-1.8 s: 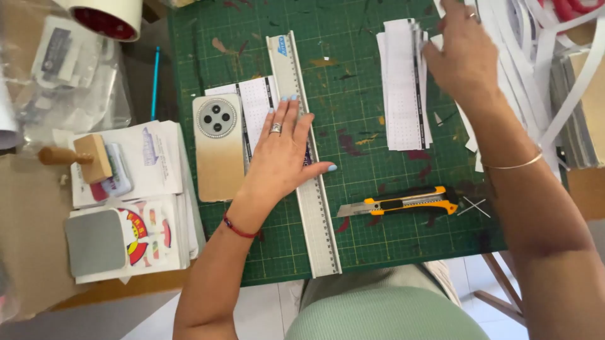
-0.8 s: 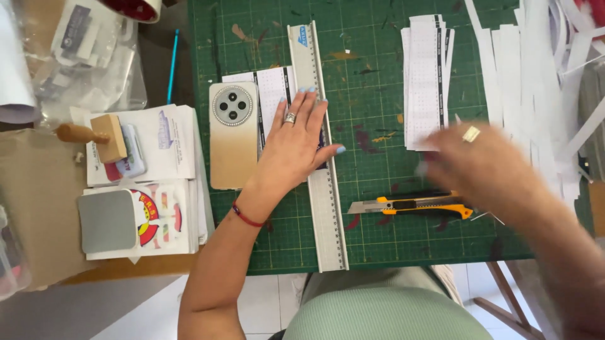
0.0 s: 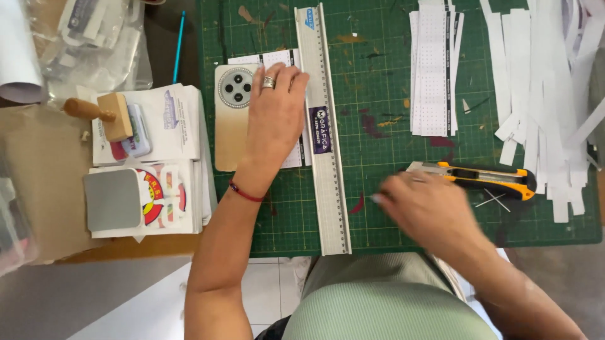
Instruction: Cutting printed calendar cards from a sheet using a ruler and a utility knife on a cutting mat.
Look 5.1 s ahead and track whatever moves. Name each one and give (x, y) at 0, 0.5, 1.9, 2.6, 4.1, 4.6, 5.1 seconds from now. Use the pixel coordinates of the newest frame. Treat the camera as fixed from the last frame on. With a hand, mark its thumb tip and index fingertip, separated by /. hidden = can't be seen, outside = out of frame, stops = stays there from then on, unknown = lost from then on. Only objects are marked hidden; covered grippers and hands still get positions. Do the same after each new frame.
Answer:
metal ruler with purple sticker: (322, 131) (323, 132) (389, 128) stops
gold smartphone: (239, 118) (238, 117) (238, 118) (238, 117) (281, 117) stops
printed calendar sheets: (284, 109) (274, 112) (288, 109) (289, 106) (332, 106) stops
left hand: (293, 91)/(305, 77) (273, 107)/(281, 112) (281, 120)/(278, 104) (280, 119)/(278, 104) (330, 117)/(325, 98) (328, 116)/(327, 97) (317, 110)/(327, 98)
right hand: (376, 198)/(391, 194) (340, 170)/(357, 179) (330, 47)/(313, 40) (320, 55)/(317, 59) (374, 87)/(385, 97) (378, 85)/(382, 99) (401, 159)/(427, 171)

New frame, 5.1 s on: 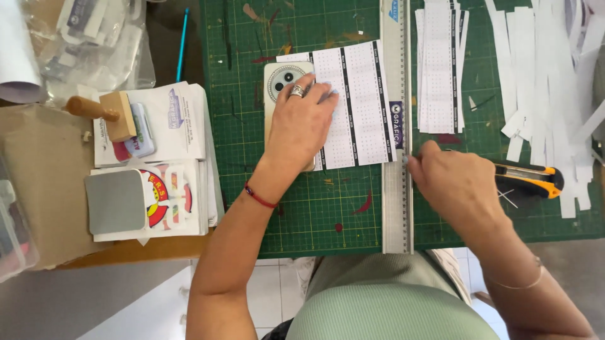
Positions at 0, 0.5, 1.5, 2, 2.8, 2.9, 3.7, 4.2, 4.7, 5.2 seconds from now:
metal ruler with purple sticker: (397, 125) (417, 117) (339, 125) (338, 125) (339, 124) (339, 125) (335, 126) (338, 127) stops
gold smartphone: (288, 116) (289, 116) (290, 116) (289, 115) (272, 110) stops
left hand: (324, 109)/(333, 97) (330, 107)/(335, 98) (326, 103)/(331, 73) (315, 104)/(309, 67) (337, 100)/(344, 69) (343, 102)/(345, 64) (324, 100)/(330, 71) (329, 100)/(335, 71) (330, 99)/(341, 72) (334, 102)/(340, 74)
right hand: (410, 158)/(435, 169) (437, 154)/(451, 156) (352, 157)/(368, 157) (355, 168)/(350, 143) (354, 168)/(349, 142) (355, 168)/(350, 142) (353, 169)/(363, 159) (358, 167)/(368, 165) (359, 167)/(368, 166) (369, 202)/(394, 210)

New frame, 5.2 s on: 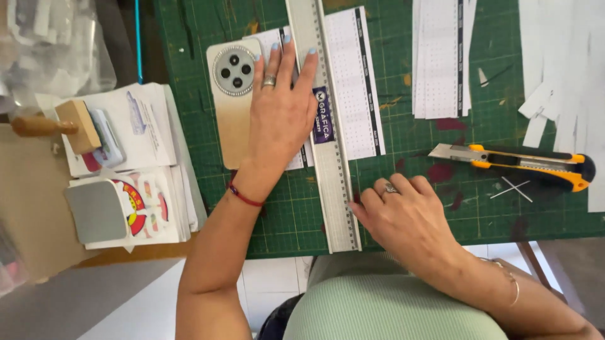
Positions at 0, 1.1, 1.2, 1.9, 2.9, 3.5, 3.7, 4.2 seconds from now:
left hand: (310, 89)/(313, 54) (308, 89)/(312, 54) (306, 89)/(311, 54) (308, 89)/(312, 54) (307, 87)/(311, 54) (308, 87)/(312, 53) (309, 86)/(312, 53) (314, 85)/(325, 69)
right hand: (353, 202)/(380, 212) (352, 202)/(368, 219) (353, 203)/(367, 217) (350, 204)/(366, 214) (349, 204)/(367, 215) stops

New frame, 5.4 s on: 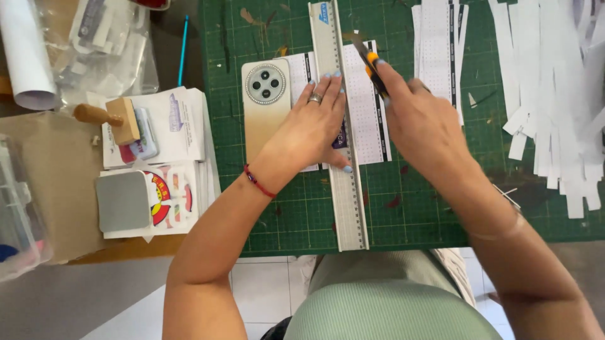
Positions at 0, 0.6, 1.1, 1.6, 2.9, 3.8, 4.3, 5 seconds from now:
yellow and black utility knife: (380, 80) (358, 76) (355, 90) (359, 132) (356, 77) (367, 181) (391, 221) (446, 185)
left hand: (344, 169)/(345, 86) (344, 170)/(343, 86) (345, 170)/(344, 85) (347, 170)/(344, 85) (345, 169)/(343, 86) (347, 167)/(344, 85) (344, 166)/(342, 86) (360, 144)/(339, 86)
right hand: (395, 102)/(386, 65) (375, 96)/(360, 56) (370, 112)/(357, 74) (370, 161)/(365, 123) (367, 90)/(362, 56) (381, 209)/(372, 168) (408, 252)/(396, 207) (419, 120)/(407, 100)

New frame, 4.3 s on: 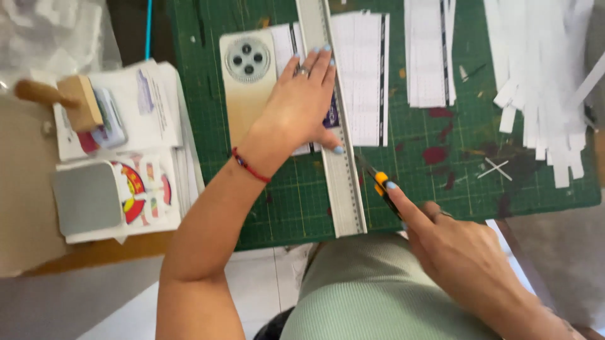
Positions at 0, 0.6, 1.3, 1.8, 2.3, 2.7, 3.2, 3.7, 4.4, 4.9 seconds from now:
gold smartphone: (251, 91) (251, 91) (251, 91) (251, 91) (251, 91) (251, 91) (251, 94) (251, 92) (234, 91) (234, 93)
yellow and black utility knife: (395, 201) (449, 162) stops
printed calendar sheets: (286, 52) (286, 52) (286, 52) (286, 52) (286, 52) (286, 52) (286, 52) (286, 52) (289, 90) (292, 92)
bunch of cut calendar strips: (362, 79) (362, 79) (362, 87) (406, 56) (429, 38) (435, 37) stops
left hand: (336, 150)/(332, 63) (354, 124)/(330, 62) (351, 128)/(337, 58) (352, 127)/(339, 56) (352, 125)/(335, 55) (331, 79)/(329, 48) (282, 88)/(260, 42) (280, 97)/(243, 46) (280, 110)/(277, 70) (283, 121)/(278, 80)
right hand: (410, 233)/(396, 188) (416, 95)/(403, 74) (370, 48)/(355, 24) (426, 16)/outside (442, 2)/outside (369, 156)/(382, 155) (353, 162)/(368, 163) (357, 159)/(368, 167) (357, 157)/(367, 164) (348, 162)/(362, 167)

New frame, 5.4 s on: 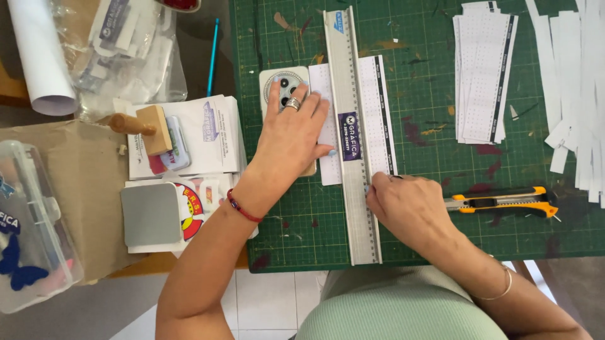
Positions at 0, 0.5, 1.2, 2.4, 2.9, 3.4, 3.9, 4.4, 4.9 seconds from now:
left hand: (330, 150)/(326, 103) (322, 129)/(326, 87) (330, 128)/(326, 89) (330, 129)/(325, 96) (317, 121)/(324, 99) (326, 125)/(328, 98) stops
right hand: (374, 192)/(386, 197) (365, 191)/(375, 197) (363, 194)/(371, 198) (370, 205)/(379, 214) (368, 206)/(379, 214) (364, 205)/(379, 213) (364, 220)/(384, 230) stops

